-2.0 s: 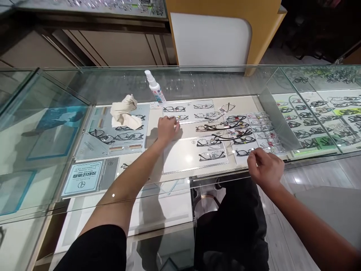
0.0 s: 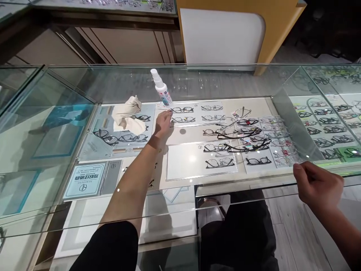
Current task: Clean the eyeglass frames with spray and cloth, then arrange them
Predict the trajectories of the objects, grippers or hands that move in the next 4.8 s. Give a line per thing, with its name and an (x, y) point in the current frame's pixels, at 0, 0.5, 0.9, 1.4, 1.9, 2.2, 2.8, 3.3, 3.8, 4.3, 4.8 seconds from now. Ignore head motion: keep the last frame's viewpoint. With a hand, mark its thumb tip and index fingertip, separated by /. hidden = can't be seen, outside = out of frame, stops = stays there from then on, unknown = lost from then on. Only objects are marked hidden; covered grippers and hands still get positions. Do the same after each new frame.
light thin-rimmed eyeglasses: (237, 116) (237, 116) (237, 116) (237, 116) (236, 116) (235, 112) (224, 189) (164, 245) (167, 164) (182, 136) hidden
left hand: (171, 116)/(174, 113) (168, 119)/(170, 116) (174, 157)/(172, 158) outside (245, 130)/(236, 126) (238, 124)/(238, 121) (246, 214)/(229, 200) (155, 253)/(153, 248) (157, 165)/(160, 165) (176, 136)/(178, 137) unknown
right hand: (296, 167)/(300, 178) (297, 167)/(301, 179) (295, 164)/(302, 179) (321, 158)/(319, 166) (319, 154)/(317, 147) (311, 151)/(311, 147) (315, 153)/(312, 152) (303, 153)/(299, 154) (302, 161)/(299, 164) stops

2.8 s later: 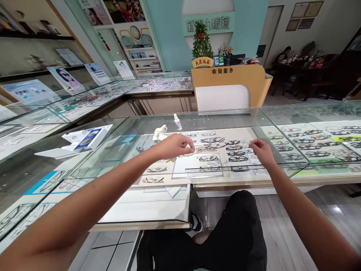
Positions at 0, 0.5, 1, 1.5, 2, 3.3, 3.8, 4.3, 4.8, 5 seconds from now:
light thin-rimmed eyeglasses: (193, 153) (165, 195) (174, 165) (186, 150) hidden hidden hidden hidden (189, 149) (189, 149)
dark thin-rimmed eyeglasses: (212, 140) (212, 140) (212, 140) (212, 140) (212, 140) (212, 140) (215, 141) (207, 135) (164, 198) (162, 195)
left hand: (194, 151)/(192, 154) (158, 195)/(157, 197) (168, 163)/(169, 165) (182, 149)/(183, 151) unknown
right hand: (250, 145)/(251, 146) (248, 148)/(250, 151) (248, 152)/(248, 155) stops

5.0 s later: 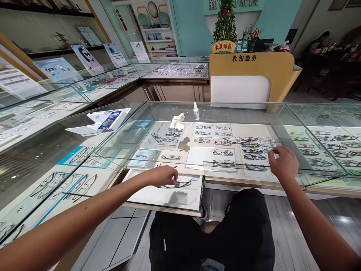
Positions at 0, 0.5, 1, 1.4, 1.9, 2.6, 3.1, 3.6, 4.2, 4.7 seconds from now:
dark thin-rimmed eyeglasses: (178, 183) (193, 154) (200, 152) stops
black round-rimmed eyeglasses: (232, 142) (232, 142) (232, 142) (232, 142) (232, 142) (232, 142) (240, 140) (222, 156) (178, 189) (184, 179)
left hand: (175, 182)/(174, 184) (189, 153)/(190, 154) (197, 150)/(198, 153) (198, 150)/(198, 154) (200, 150)/(199, 151) (219, 178)/(202, 180) (236, 136)/(235, 137) (216, 155)/(214, 156) (175, 181)/(176, 185) (178, 171)/(180, 174)

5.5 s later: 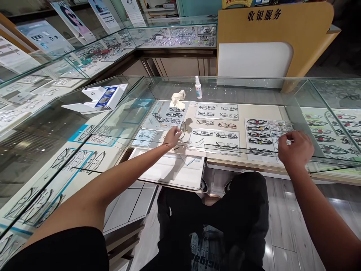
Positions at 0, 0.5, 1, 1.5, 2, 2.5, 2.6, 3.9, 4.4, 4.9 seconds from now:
black round-rimmed eyeglasses: (182, 132) (202, 144) stops
dark slim eyeglasses: hidden (169, 147) (169, 147) (169, 147) (169, 147) (169, 147) (169, 147) (160, 153) (226, 136) hidden
left hand: (181, 133)/(181, 134) (198, 142)/(200, 143) (199, 142)/(200, 145) (199, 143)/(200, 145) (175, 165)/(175, 166) (78, 161)/(63, 154) (76, 162)/(56, 156) (74, 160)/(55, 154) unknown
right hand: (285, 137)/(284, 140) (286, 137)/(283, 139) (286, 137)/(282, 139) (286, 137)/(283, 139) (288, 137)/(285, 139) (181, 159)/(184, 162) (167, 160)/(171, 163) (165, 154)/(168, 158) (233, 134)/(234, 136) (202, 145)/(204, 143)

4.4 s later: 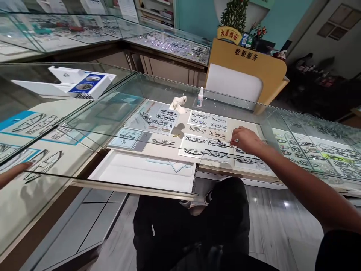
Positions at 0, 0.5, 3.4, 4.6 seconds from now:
dark slim eyeglasses: (225, 145) hidden (240, 148) (240, 148)
brown-rimmed eyeglasses: (164, 142) (164, 142) (223, 136) (225, 141)
right hand: (232, 143)/(231, 145) (211, 150)/(210, 149) (232, 135)/(232, 134) (151, 128)/(158, 126)

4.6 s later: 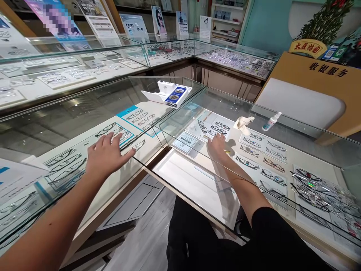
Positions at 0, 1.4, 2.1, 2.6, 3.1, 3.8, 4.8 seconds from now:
black full-rim eyeglasses: (215, 135) (318, 175) (308, 177) (303, 177) stops
black thick-framed eyeglasses: (219, 130) (219, 130) (219, 130) (219, 130) (219, 130) (218, 129) (299, 166)
right hand: (211, 138)/(215, 137) (302, 207)/(293, 169) (314, 184)/(307, 172) (251, 209)/(237, 191) (211, 143)/(215, 137) (213, 131)/(219, 131) (310, 198)/(288, 170)

